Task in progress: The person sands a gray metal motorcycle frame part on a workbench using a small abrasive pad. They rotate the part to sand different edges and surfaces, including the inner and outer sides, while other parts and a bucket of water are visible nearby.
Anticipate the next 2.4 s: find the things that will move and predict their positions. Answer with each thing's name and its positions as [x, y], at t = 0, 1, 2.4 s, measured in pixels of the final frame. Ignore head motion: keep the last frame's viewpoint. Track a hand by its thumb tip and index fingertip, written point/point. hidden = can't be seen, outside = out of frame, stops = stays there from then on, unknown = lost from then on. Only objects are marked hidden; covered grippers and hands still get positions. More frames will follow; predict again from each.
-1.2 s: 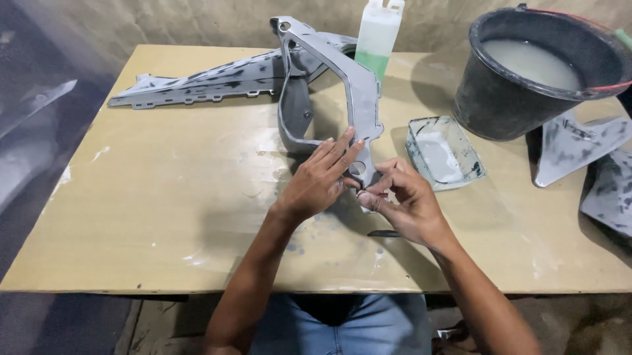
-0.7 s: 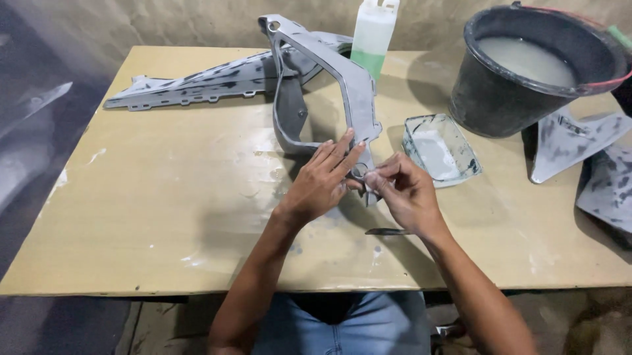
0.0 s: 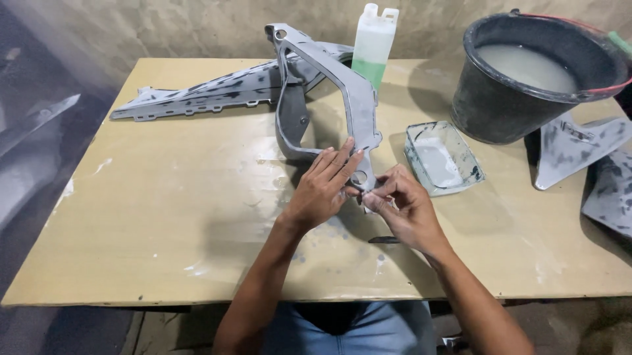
right hand: [365, 200]/[372, 197] [370, 191]/[377, 190] [371, 210]/[381, 210]

